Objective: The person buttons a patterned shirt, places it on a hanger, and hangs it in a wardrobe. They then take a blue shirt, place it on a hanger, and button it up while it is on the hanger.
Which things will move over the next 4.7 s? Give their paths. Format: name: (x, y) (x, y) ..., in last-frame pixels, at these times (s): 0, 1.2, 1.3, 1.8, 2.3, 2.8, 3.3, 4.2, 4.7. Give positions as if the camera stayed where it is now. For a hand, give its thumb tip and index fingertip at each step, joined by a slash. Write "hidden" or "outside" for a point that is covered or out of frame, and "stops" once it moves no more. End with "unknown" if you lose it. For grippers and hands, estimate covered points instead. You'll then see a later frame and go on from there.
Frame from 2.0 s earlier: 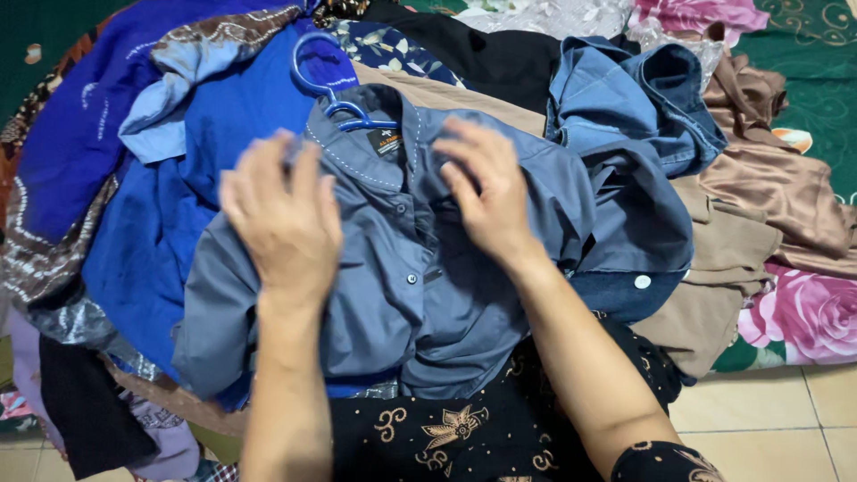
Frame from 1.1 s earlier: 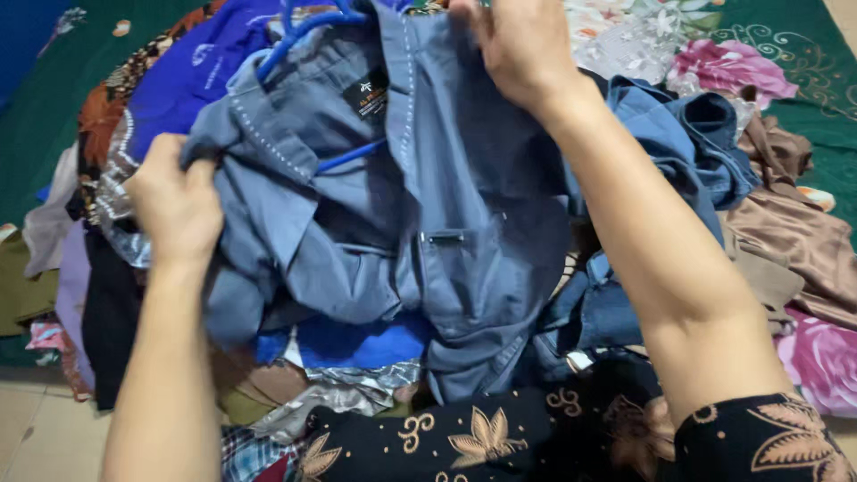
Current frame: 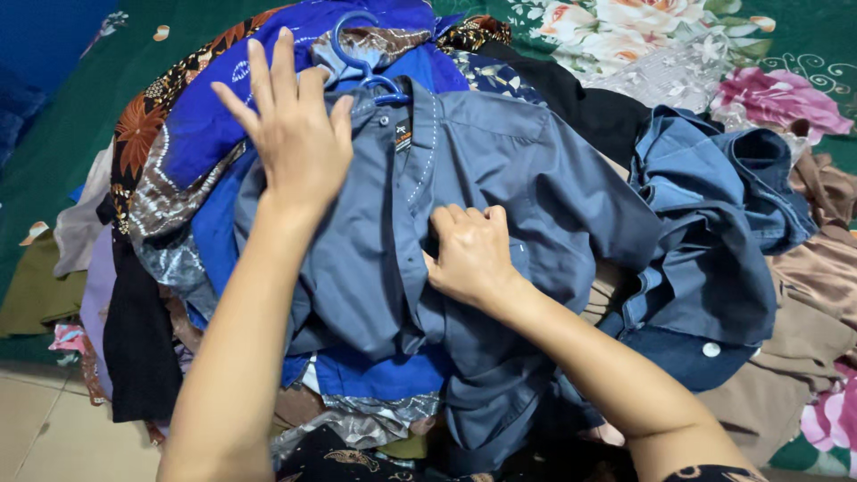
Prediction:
gray-blue button-up shirt: (418, 234) (423, 250) (423, 250) (430, 250) (432, 255) (435, 255) (437, 262) (436, 268) (437, 272)
left hand: (351, 105)/(324, 87) (416, 271)/(405, 267) (416, 266)/(406, 267) (422, 273)/(414, 269) (428, 292)/(421, 288) (422, 264)/(415, 263) (428, 238)/(422, 237) (418, 233)/(414, 226) (426, 236)/(423, 230)
right hand: (415, 245)/(441, 234) (433, 219)/(440, 225) (435, 222)/(446, 228) (445, 211)/(451, 213) (435, 220)/(436, 223) (437, 217)/(448, 220) (440, 228)/(439, 227) (438, 238)/(443, 235) (436, 233)/(435, 224)

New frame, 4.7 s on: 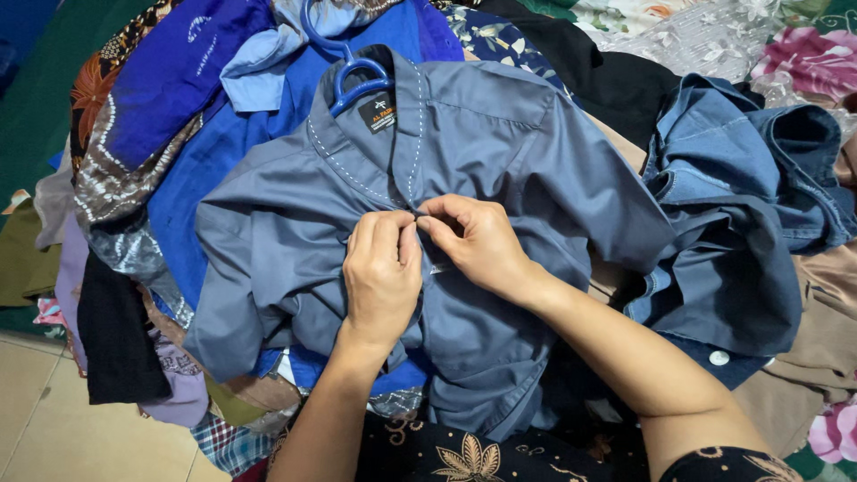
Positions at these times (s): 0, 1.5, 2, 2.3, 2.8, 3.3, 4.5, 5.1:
left hand: (411, 225)/(407, 219) (400, 212)/(390, 221) (402, 217)/(389, 220) (403, 214)/(392, 215) (398, 210)/(387, 210) (411, 252)/(385, 246) (414, 266)/(407, 262) (385, 266)/(375, 264)
right hand: (423, 219)/(422, 209) (415, 232)/(417, 217) (414, 213)/(415, 226) (412, 226)/(419, 214) (419, 205)/(422, 224) (425, 210)/(410, 218) (421, 259)/(408, 247) (428, 274)/(435, 276)

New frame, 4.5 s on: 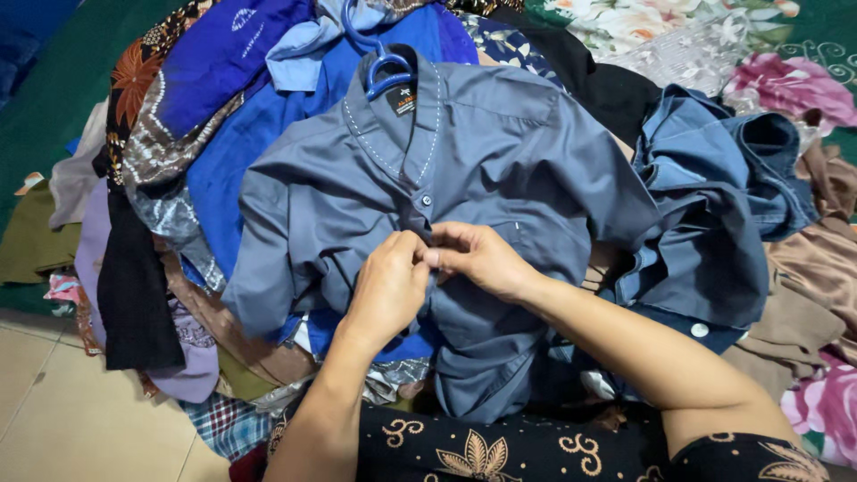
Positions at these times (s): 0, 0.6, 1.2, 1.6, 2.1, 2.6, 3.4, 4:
left hand: (426, 259)/(419, 255) (399, 256)/(389, 253) (429, 283)/(428, 271) (427, 270)/(425, 262) (429, 268)/(427, 258) (424, 257)/(425, 253) (426, 254)/(419, 250) (355, 178)/(348, 165)
right hand: (432, 254)/(419, 242) (437, 269)/(444, 272) (444, 267)/(453, 272) (446, 272)/(447, 272) (445, 268)/(443, 270) (443, 269)/(439, 272) (437, 266)/(440, 267) (509, 138)/(549, 95)

